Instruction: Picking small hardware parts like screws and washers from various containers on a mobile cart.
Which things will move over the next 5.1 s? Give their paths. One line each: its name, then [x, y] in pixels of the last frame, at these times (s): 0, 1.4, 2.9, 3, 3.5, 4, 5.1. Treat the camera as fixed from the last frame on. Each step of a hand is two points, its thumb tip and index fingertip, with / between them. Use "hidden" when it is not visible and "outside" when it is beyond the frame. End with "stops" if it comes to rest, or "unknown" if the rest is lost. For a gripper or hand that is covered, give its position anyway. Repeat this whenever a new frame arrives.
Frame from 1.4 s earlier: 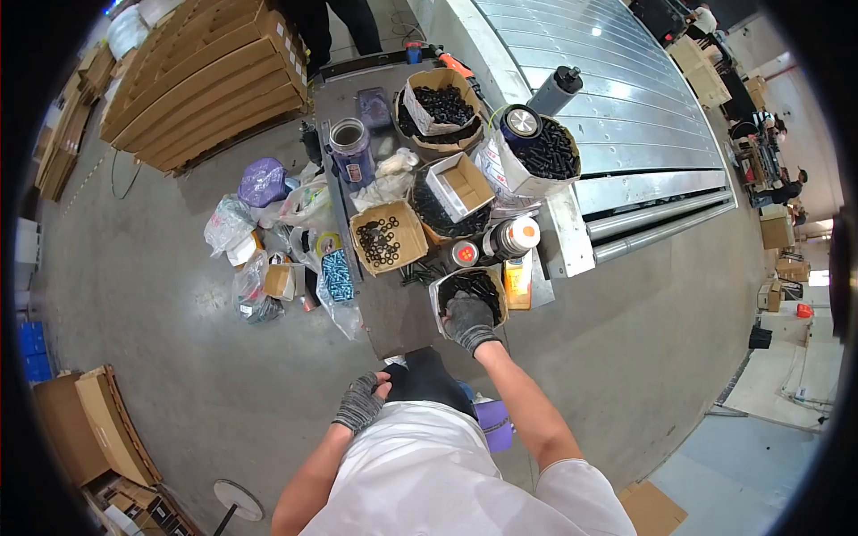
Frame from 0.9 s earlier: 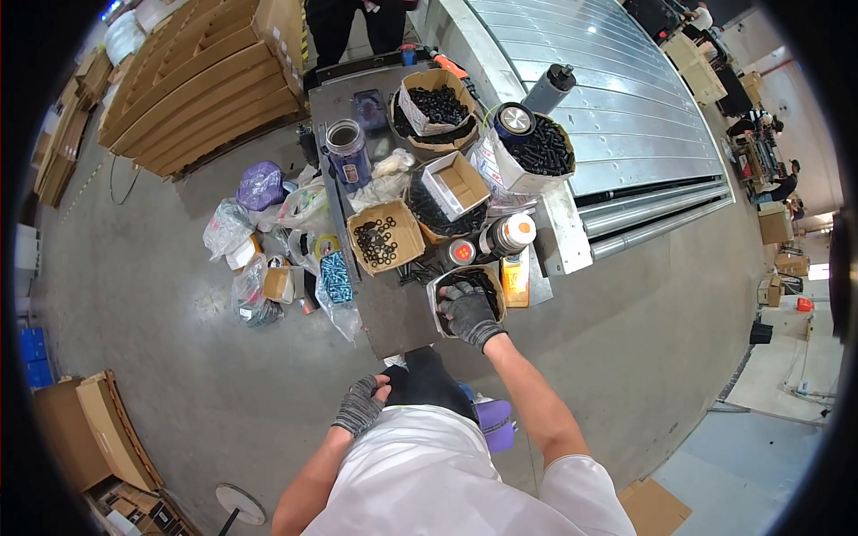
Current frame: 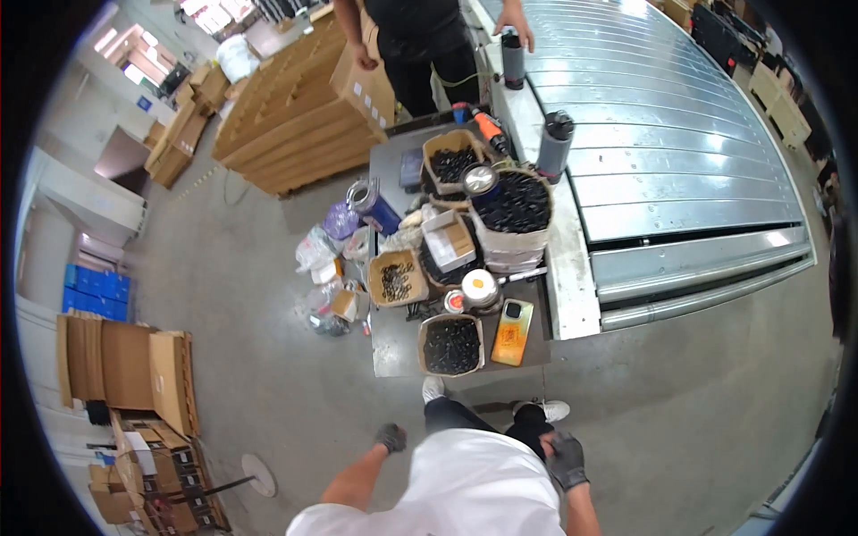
black treadmill deck: hidden [734, 59] [734, 59] [734, 59] [734, 59] [719, 50] [705, 57]
left hand: [401, 446]/[401, 441] [790, 371]/[787, 372] [797, 207]/[796, 208] [792, 199]/[789, 201] [772, 162]/[769, 164] [773, 152]/[774, 155] [756, 112]/[756, 113]
right hand: [545, 444]/[544, 439] [784, 428]/[782, 431] [820, 225]/[822, 225] [816, 188]/[818, 189] [784, 120]/[784, 125] [713, 23]/[708, 22] [697, 26]/[696, 27]

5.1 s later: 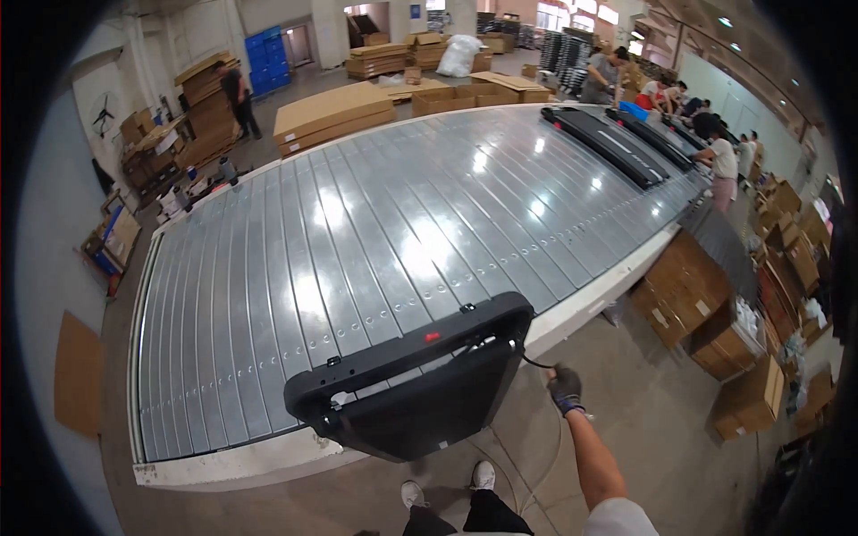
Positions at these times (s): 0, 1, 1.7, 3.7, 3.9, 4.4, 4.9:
black treadmill deck: [418, 389] [391, 295] [407, 353] [355, 218] stops
left hand: [377, 534]/[378, 535] [379, 461]/[383, 457] [400, 521]/[409, 521] outside outside outside [137, 526]/[136, 528]
right hand: [543, 369]/[549, 371] [493, 392]/[489, 397] [556, 432]/[546, 442] [316, 529]/[320, 523] [246, 520]/[249, 519] outside [116, 464]/[120, 466]

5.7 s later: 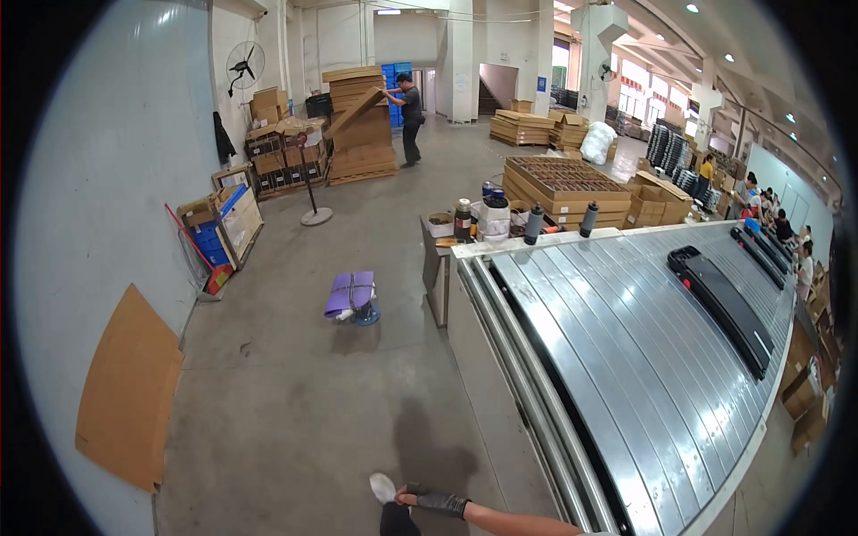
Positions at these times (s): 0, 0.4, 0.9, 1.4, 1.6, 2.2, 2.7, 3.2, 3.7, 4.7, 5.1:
handful of black screws: hidden hidden hidden hidden hidden [451, 224] [452, 225] [446, 231] [433, 219] [440, 214] [444, 210]
left hand: outside [339, 410]/[333, 411] [372, 324]/[368, 329] [367, 281]/[365, 283] [392, 248]/[389, 252] [444, 223]/[452, 222] [450, 223]/[457, 226] [444, 230]/[447, 231] [432, 218]/[434, 220] [439, 214]/[441, 216] [443, 210]/[445, 212]
right hand: [401, 497]/[398, 500] [404, 387]/[406, 388] [420, 278]/[421, 281] [421, 235]/[422, 241] [425, 224]/[426, 229] [432, 214]/[433, 218] [422, 197]/[424, 200] [442, 200]/[444, 202] [460, 219]/[471, 217] [469, 213]/[470, 214] [470, 209]/[469, 208]

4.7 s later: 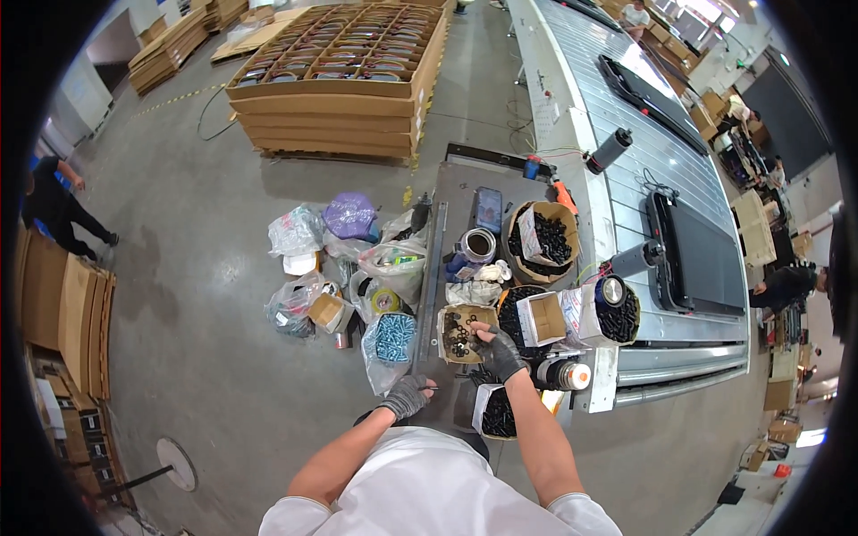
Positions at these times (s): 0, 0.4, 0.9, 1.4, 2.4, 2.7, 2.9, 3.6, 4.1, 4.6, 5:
handful of black screws: [428, 389] [423, 376] [435, 368] [464, 380] [472, 381] [473, 386] [477, 388] [480, 389] stops
handful of black washers: [477, 335] [473, 344] [482, 375] [504, 396] [501, 402] [499, 406] stops
left hand: [431, 392]/[433, 387] [427, 382]/[431, 376] [442, 368]/[444, 362] [468, 379]/[470, 372] [475, 382]/[476, 374] [475, 386]/[475, 378] [477, 389]/[477, 382] [482, 388]/[483, 381] [485, 389]/[487, 387] [489, 386]/[493, 383] [485, 387]/[486, 386]
right hand: [480, 332]/[475, 328] [485, 329]/[472, 328] [491, 373]/[481, 358] [516, 397]/[510, 377] [515, 394]/[498, 379] [510, 401]/[497, 385] [510, 402]/[500, 387] [502, 403]/[494, 395] stops

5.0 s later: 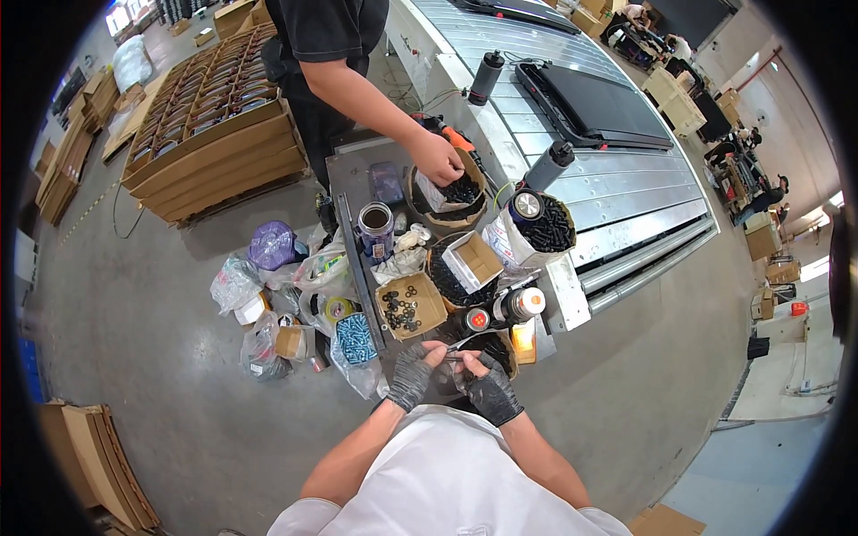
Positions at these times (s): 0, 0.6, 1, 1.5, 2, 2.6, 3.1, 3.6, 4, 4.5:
handful of black screws: [444, 352] [442, 356] [428, 360] [437, 361] [441, 359] [443, 360] [447, 356] [454, 354] [446, 353] [442, 354]
right hand: [468, 358]/[460, 356] [453, 370]/[452, 365] [481, 363]/[464, 353] [473, 361]/[466, 355] [478, 356]/[470, 353] [476, 361]/[475, 351] [474, 355]/[475, 348] [475, 355]/[469, 349] [495, 353]/[478, 347] [484, 367]/[477, 357]

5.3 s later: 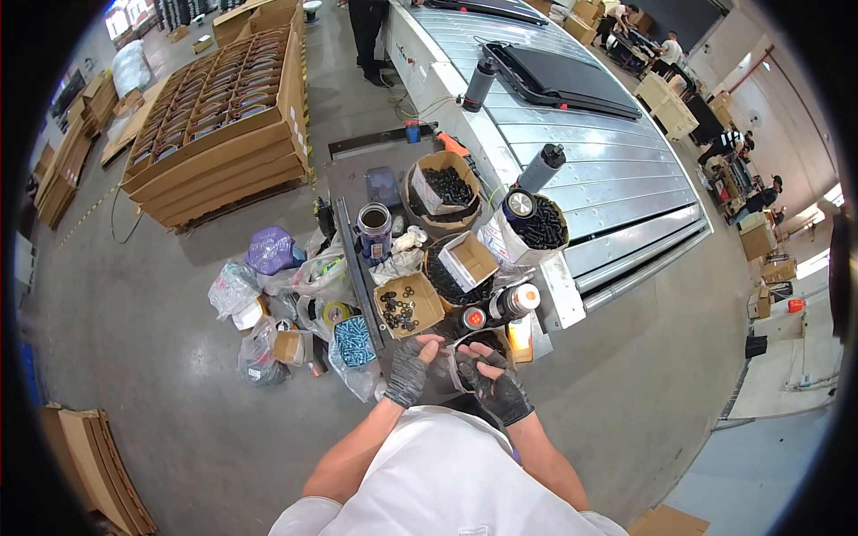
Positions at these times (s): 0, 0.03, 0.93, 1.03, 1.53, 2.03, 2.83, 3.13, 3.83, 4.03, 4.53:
handful of black screws: [433, 348] [433, 348] [450, 350] [448, 350] [448, 348] [389, 353] [445, 383] [468, 410] [502, 415] [497, 410] [470, 360]
handful of black washers: [473, 366] [473, 366] [464, 363] [463, 363] [460, 362] [419, 322] hidden hidden hidden hidden hidden
left hand: [432, 343]/[440, 342] [433, 343]/[441, 342] [447, 348]/[451, 345] [446, 347]/[450, 344] [445, 344]/[450, 342] [384, 344]/[390, 341] [442, 378]/[446, 376] [467, 409]/[471, 402] [499, 419]/[499, 412] [494, 416]/[491, 407] [448, 410]/[447, 406]
right hand: [484, 364]/[474, 348] [483, 364]/[475, 348] [463, 360]/[464, 357] [461, 359]/[463, 357] [457, 361]/[457, 356] [425, 308]/[415, 309] [453, 388]/[456, 377] [475, 411]/[475, 404] [511, 416]/[510, 408] [509, 409]/[507, 402] [475, 369]/[465, 362]

